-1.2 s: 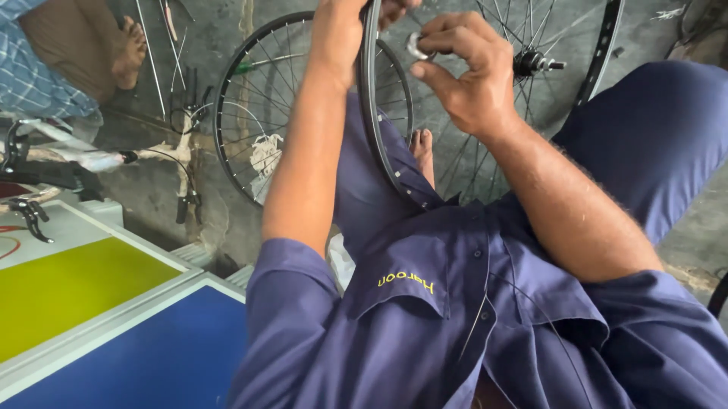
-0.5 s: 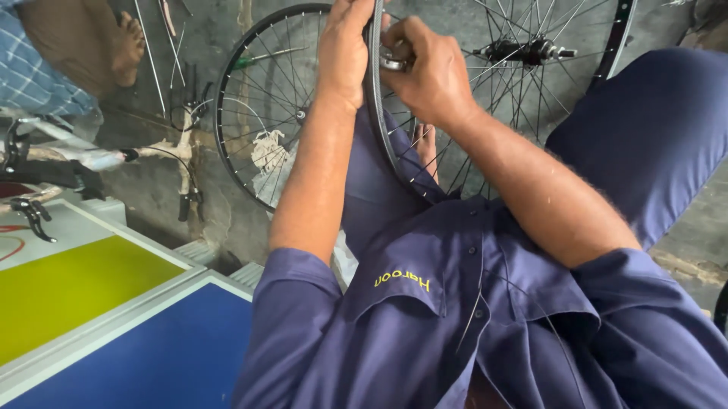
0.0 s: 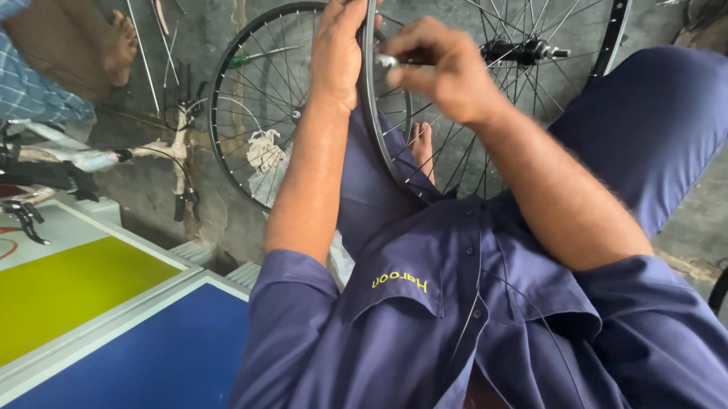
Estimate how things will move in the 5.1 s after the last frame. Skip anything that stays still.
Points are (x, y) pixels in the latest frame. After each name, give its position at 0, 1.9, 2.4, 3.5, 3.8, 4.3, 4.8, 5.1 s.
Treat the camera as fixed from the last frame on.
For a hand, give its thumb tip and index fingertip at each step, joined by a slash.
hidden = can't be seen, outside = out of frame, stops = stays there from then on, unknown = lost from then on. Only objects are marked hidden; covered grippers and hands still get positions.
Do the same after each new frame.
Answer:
round silver spoke wrench: (387, 60) (405, 52) (385, 52) (390, 61) (405, 81) (401, 79) (394, 82) (401, 80)
right hand: (387, 87)/(389, 54) (404, 77)/(408, 53) (388, 55)/(391, 43) (387, 71)/(401, 50) (399, 68)/(407, 48) (398, 62)/(393, 49) (389, 70)/(387, 60) (419, 76)/(423, 55)

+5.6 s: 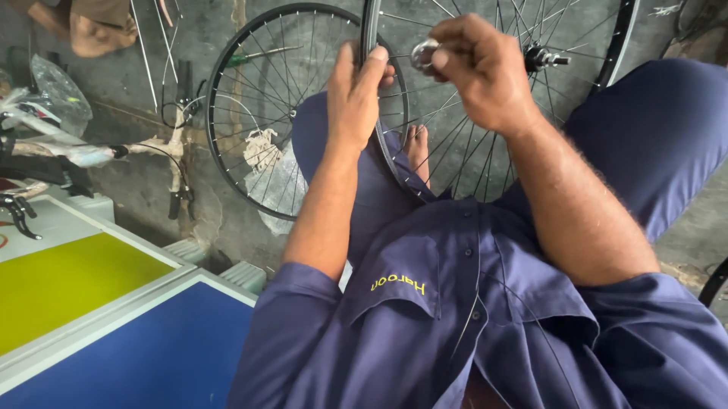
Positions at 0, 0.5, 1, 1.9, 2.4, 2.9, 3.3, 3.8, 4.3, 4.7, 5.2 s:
black spoked bicycle wheel: (518, 58) (515, 60) (514, 67) (488, 48) (499, 57) (508, 57) (503, 60) (501, 59) (502, 62) (503, 64) (510, 65)
round silver spoke wrench: (427, 56) (429, 49) (417, 58) (420, 50) (409, 63) (388, 65) (389, 73) (388, 67) (375, 85) (390, 48) (388, 55)
left hand: (381, 54)/(381, 49) (385, 55)/(369, 29) (364, 64)/(375, 72) (333, 15)/(355, 12) (352, 48)/(369, 38) (362, 48)/(375, 33) (361, 52)/(373, 35) (361, 50)/(367, 31) unknown
right hand: (436, 55)/(435, 39) (440, 46)/(437, 30) (421, 81)/(425, 56) (407, 81)/(419, 56) (404, 88)/(414, 61) (392, 56)/(386, 51) (380, 90)/(387, 58) (385, 89)/(385, 55) (377, 105)/(386, 83) (388, 62)/(395, 38) (383, 77)/(389, 43)

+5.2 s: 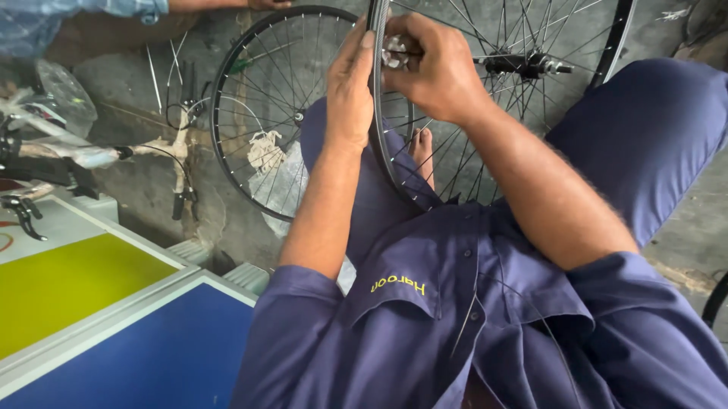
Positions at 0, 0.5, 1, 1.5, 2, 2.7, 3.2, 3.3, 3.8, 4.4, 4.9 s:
round silver spoke wrench: (395, 52) (392, 43) (395, 51) (394, 49) (397, 52) (388, 49) (420, 16) (424, 10) (385, 44) (391, 45) (391, 51)
left hand: (369, 33)/(384, 9) (365, 36)/(376, 13) (369, 31)/(382, 9) (367, 35)/(383, 17) (369, 35)/(381, 12) outside outside outside (359, 32)/(374, 14) (365, 33)/(379, 8) (365, 34)/(377, 8)
right hand: (389, 75)/(396, 41) (398, 61)/(409, 41) (388, 68)/(401, 38) (400, 60)/(410, 50) (386, 70)/(408, 33) (385, 67)/(389, 47) (419, 37)/(429, 20) (425, 31)/(436, 14) (392, 43)/(390, 33) (394, 63)/(404, 39) (386, 69)/(395, 40)

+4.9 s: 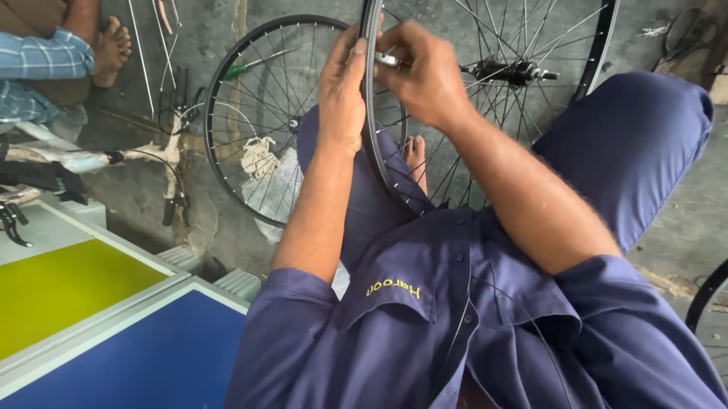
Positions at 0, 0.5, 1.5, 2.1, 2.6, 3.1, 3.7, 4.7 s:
round silver spoke wrench: (387, 59) (386, 53) (381, 57) (387, 53) (383, 76) (386, 54) (393, 65) (397, 55)
left hand: (362, 42)/(373, 17) (361, 42)/(371, 19) (356, 45)/(364, 19) (359, 43)/(368, 17) outside (358, 44)/(380, 19) (366, 50)/(375, 25) (370, 42)/(379, 15)
right hand: (382, 76)/(391, 47) (389, 72)/(394, 52) (375, 76)/(380, 45) (378, 68)/(394, 40) (390, 74)/(391, 70) (388, 44)/(389, 43) (388, 80)/(402, 52) (390, 69)/(407, 44)

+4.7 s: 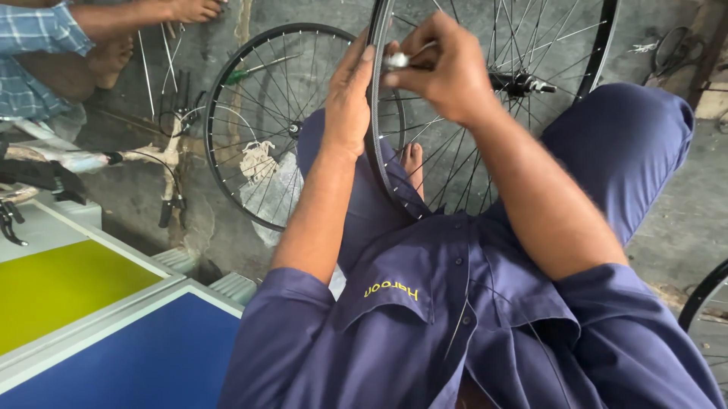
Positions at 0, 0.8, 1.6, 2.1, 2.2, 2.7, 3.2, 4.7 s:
black spoked bicycle wheel: (506, 83) (490, 77) (491, 80) (496, 83) (498, 81) (497, 80) (497, 80) (500, 89)
round silver spoke wrench: (396, 61) (396, 65) (382, 67) (387, 72) (386, 74) (386, 66) (387, 66) (395, 74)
left hand: (370, 48)/(379, 22) (349, 44)/(372, 30) (358, 50)/(373, 30) (361, 52)/(377, 31) (361, 53)/(376, 31) (362, 52)/(379, 31) (362, 51)/(378, 29) (364, 67)/(387, 50)
right hand: (389, 75)/(406, 50) (395, 74)/(400, 51) (386, 82)/(394, 65) (377, 82)/(388, 58) (378, 93)/(383, 58) (390, 83)/(394, 65) (380, 79)/(391, 58) (386, 88)/(399, 64)

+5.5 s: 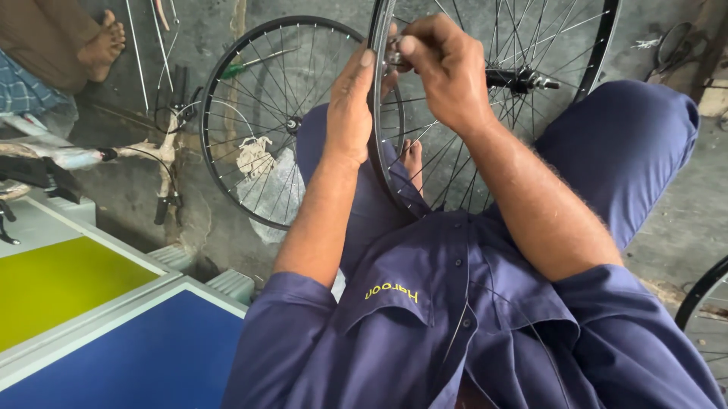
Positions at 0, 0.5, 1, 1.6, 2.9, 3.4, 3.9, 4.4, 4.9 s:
round silver spoke wrench: (395, 53) (397, 63) (400, 65) (400, 69) (400, 60) (405, 64) (391, 61) (392, 60) (395, 69)
right hand: (403, 47)/(408, 44) (403, 59)/(406, 52) (390, 89)/(395, 52) (395, 85)/(408, 60) (399, 74)/(410, 55) (398, 79)/(414, 53) (396, 56)/(403, 48) (395, 49)/(394, 50) (392, 92)/(397, 62)

